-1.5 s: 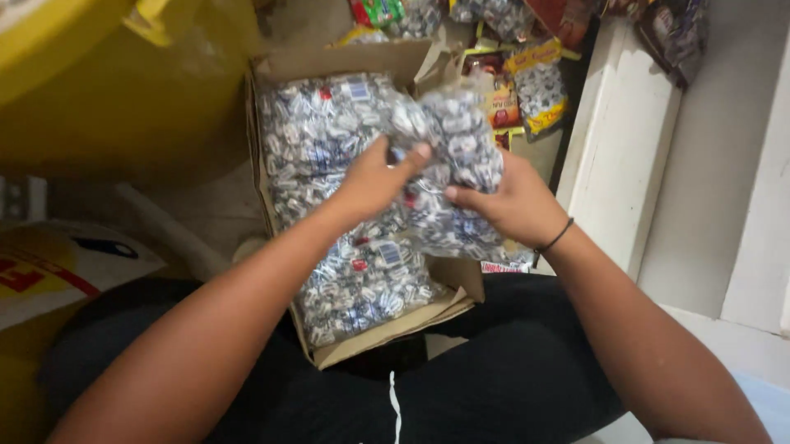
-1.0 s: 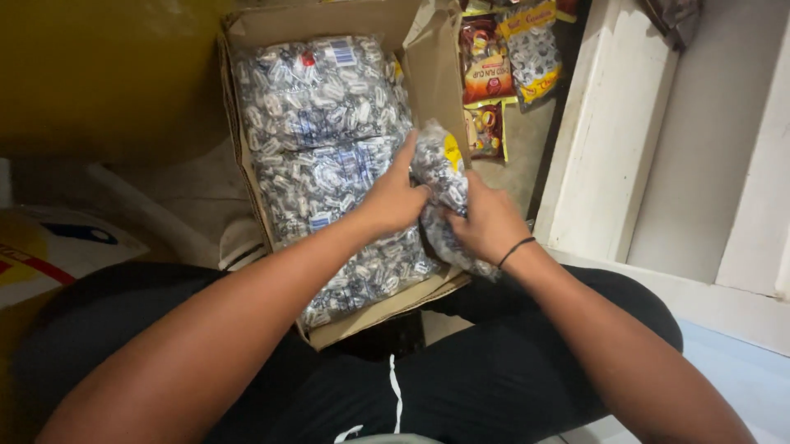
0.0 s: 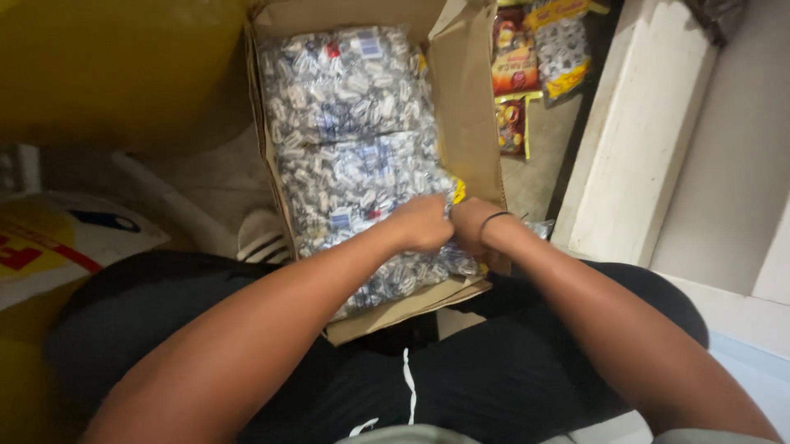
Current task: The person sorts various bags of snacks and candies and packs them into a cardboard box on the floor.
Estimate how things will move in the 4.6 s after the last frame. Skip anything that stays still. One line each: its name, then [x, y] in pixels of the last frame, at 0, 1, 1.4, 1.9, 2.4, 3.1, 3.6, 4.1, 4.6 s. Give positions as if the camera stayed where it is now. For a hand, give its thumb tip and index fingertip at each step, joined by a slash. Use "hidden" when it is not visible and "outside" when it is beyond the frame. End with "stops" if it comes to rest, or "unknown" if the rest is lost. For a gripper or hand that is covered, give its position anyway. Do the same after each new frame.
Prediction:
clear bag of blue-white candies: [454, 228] [442, 230] [447, 230] [443, 214] [449, 224] [449, 213] [446, 243] stops
clear bag of blue-white candies: [560, 47] [560, 47] [560, 47] [560, 47] [560, 47] [560, 47] [560, 47] [560, 47] [551, 74]
left hand: [442, 229]/[436, 223] [424, 281]/[426, 253] [423, 271]/[421, 250] [421, 265]/[419, 251] [430, 261]/[428, 240] [459, 281]/[453, 275] [435, 290]/[440, 277] [375, 271]/[382, 248] [377, 270]/[377, 259]
right hand: [469, 247]/[465, 239] [416, 200]/[413, 187] [433, 217]/[424, 187] [418, 165]/[413, 159] [443, 208]/[432, 197] [435, 165]/[437, 167] [454, 134]/[449, 111] [542, 109]/[542, 116] [552, 98]/[541, 106]

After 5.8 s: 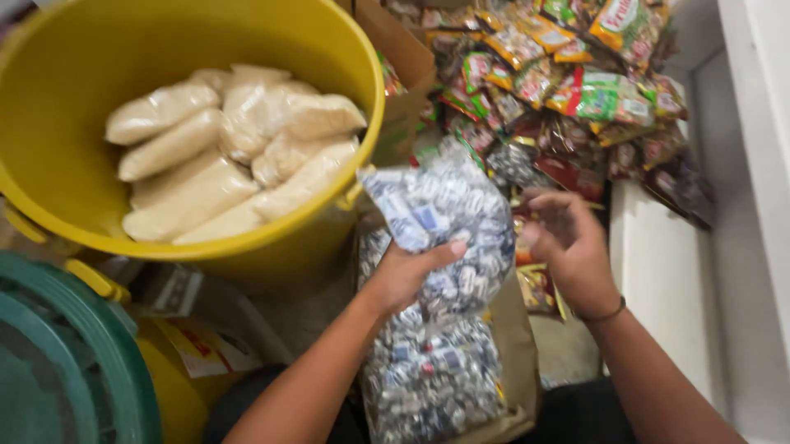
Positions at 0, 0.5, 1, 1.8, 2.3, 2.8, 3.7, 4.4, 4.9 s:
clear bag of blue-white candies: [444, 234] [562, 200] [540, 235] [503, 242] [498, 244] [484, 245] [470, 271] [482, 280] [484, 271]
left hand: [459, 250]/[460, 219] [407, 210]/[457, 179] [417, 225]/[443, 223] [453, 236]/[452, 221] [463, 218]/[470, 207] [465, 224]/[470, 205] [427, 317]/[432, 288] [402, 292]/[404, 253] [421, 323]/[402, 253]
right hand: [527, 233]/[522, 209] [557, 226]/[526, 203] [544, 237]/[531, 213] [502, 251]/[502, 242] [488, 267]/[488, 257] [475, 289]/[473, 271] [460, 243]/[473, 233] [461, 244]/[472, 240] [527, 211]/[524, 215]

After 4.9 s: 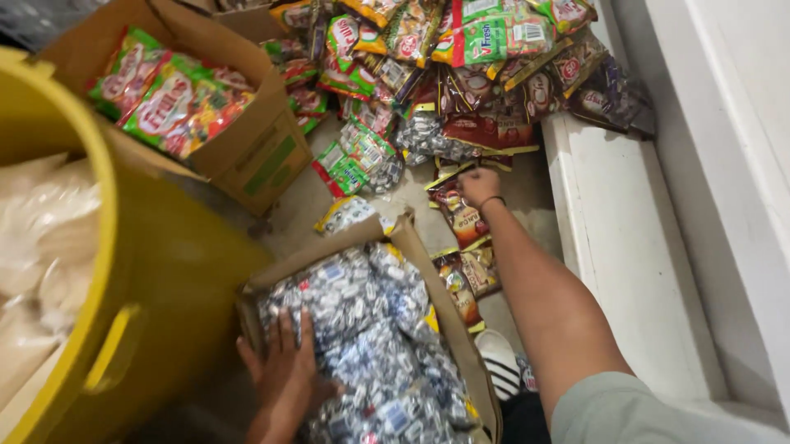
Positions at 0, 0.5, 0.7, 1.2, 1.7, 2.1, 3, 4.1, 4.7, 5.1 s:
clear bag of blue-white candies: [432, 136] [432, 136] [443, 151] [431, 177] outside [285, 439] [374, 357] [456, 365] [451, 374] [443, 364]
left hand: [343, 393]/[299, 311] [318, 383]/[304, 332] [327, 377]/[307, 333] [392, 411]/[368, 343] [268, 440]/[304, 362] [252, 386]/[301, 344] [405, 416]/[393, 362] [445, 416]/[416, 359] [417, 395]/[413, 342] [409, 406]/[421, 365]
right hand: [459, 174]/[458, 179] [474, 153]/[480, 150] [457, 168]/[465, 172] [445, 163]/[448, 149] [406, 334]/[392, 290] [400, 338]/[385, 294] [388, 396]/[381, 317] [457, 369]/[446, 328] [437, 375]/[452, 347] [471, 403]/[454, 367]

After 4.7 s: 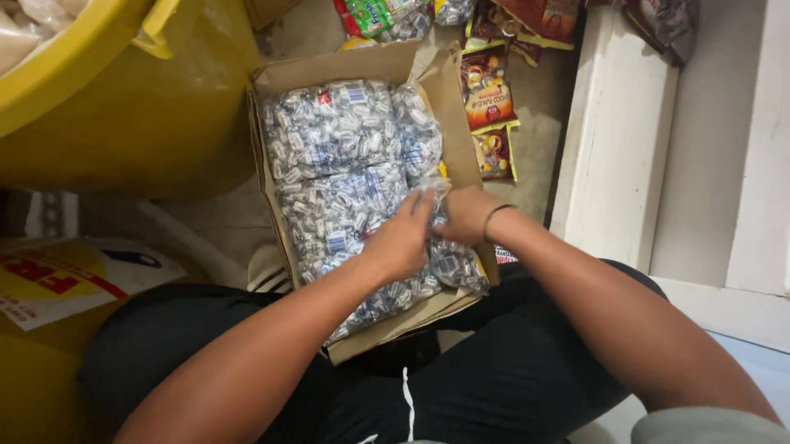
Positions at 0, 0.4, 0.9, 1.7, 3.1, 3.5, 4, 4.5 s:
clear bag of blue-white candies: [453, 10] [453, 10] [453, 10] [462, 37] [398, 64] [405, 152] [406, 110] [396, 142]
left hand: [421, 239]/[428, 191] [410, 248]/[429, 216] [351, 202]/[345, 133] [330, 189]/[342, 152] [336, 33]/outside [358, 132]/[378, 107] [354, 121]/[361, 83] [352, 137]/[350, 112]
right hand: [436, 234]/[455, 216] [460, 265]/[451, 235] [480, 89]/[481, 95] [452, 58]/[449, 66] [432, 164]/[413, 114] [470, 146]/[439, 115] [512, 111]/[478, 61] [455, 156]/[442, 115]

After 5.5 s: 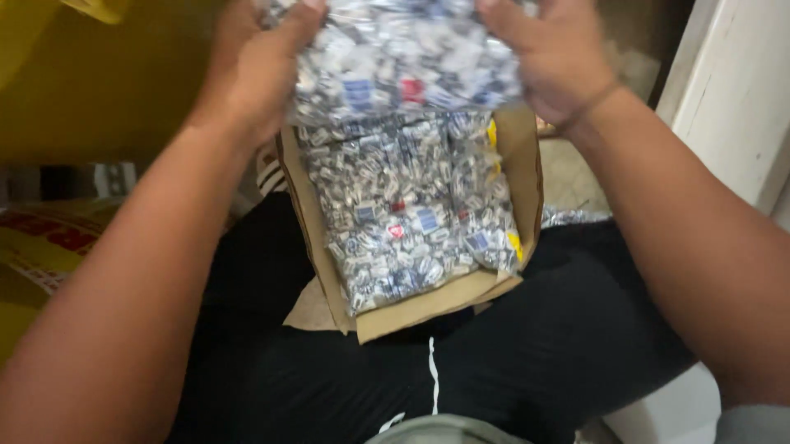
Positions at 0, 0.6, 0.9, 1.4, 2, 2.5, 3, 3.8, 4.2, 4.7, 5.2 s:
clear bag of blue-white candies: [405, 52] [370, 69] [369, 64] [364, 63] [363, 64] [351, 67] stops
clear bag of blue-white candies: outside outside outside outside outside outside outside outside outside [456, 44] [464, 99]
left hand: [319, 6]/[326, 6] [312, 52]/[306, 55] [328, 69]/[279, 20] [369, 128]/[361, 52] [359, 141]/[358, 55] [365, 163]/[357, 64] [372, 175]/[348, 85] [373, 152]/[365, 55] [407, 38]/[431, 66] [402, 75]/[438, 14] [452, 130]/[465, 81]
right hand: [482, 4]/outside [434, 39]/[440, 27] [435, 58]/outside [407, 107]/[416, 37] [405, 108]/[416, 33] outside outside outside outside outside [621, 78]/outside

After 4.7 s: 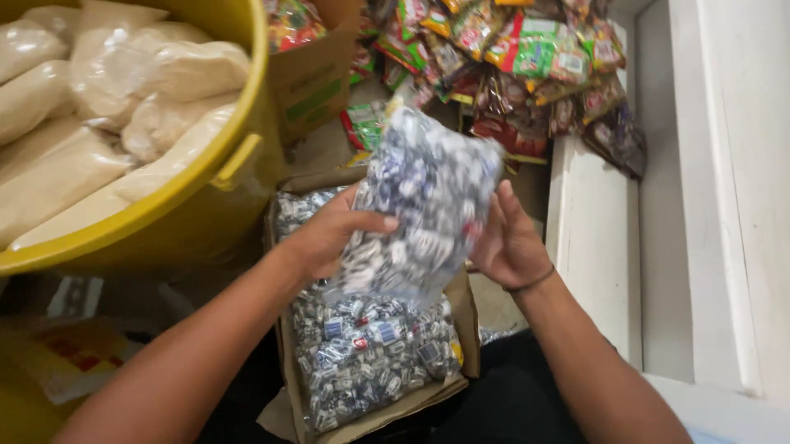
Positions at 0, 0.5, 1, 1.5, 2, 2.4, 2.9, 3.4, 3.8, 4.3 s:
clear bag of blue-white candies: [417, 207] [426, 234] [453, 220] [396, 209] [348, 279] [349, 285] [360, 293] [357, 286] stops
white candy bag with yellow ends: [378, 159] [378, 159] [378, 159] [378, 159] [378, 159] [378, 159] [378, 159] [378, 159] [380, 159] [442, 134]
left hand: [393, 222]/[407, 193] [420, 250]/[424, 225] [375, 212]/[365, 182] [368, 202]/[362, 183] [323, 289]/[297, 278] [302, 286]/[288, 257] [334, 308]/[334, 269] [366, 313]/[359, 247] [376, 306]/[369, 243] [371, 315]/[365, 251]
right hand: [503, 186]/[460, 183] [494, 225]/[460, 174] [458, 235]/[451, 207] [444, 210]/[441, 193] [385, 274]/[392, 246] [396, 274]/[408, 244] [400, 247]/[400, 227] [424, 191]/[426, 187] [393, 185]/[396, 180] [443, 150]/[448, 144]

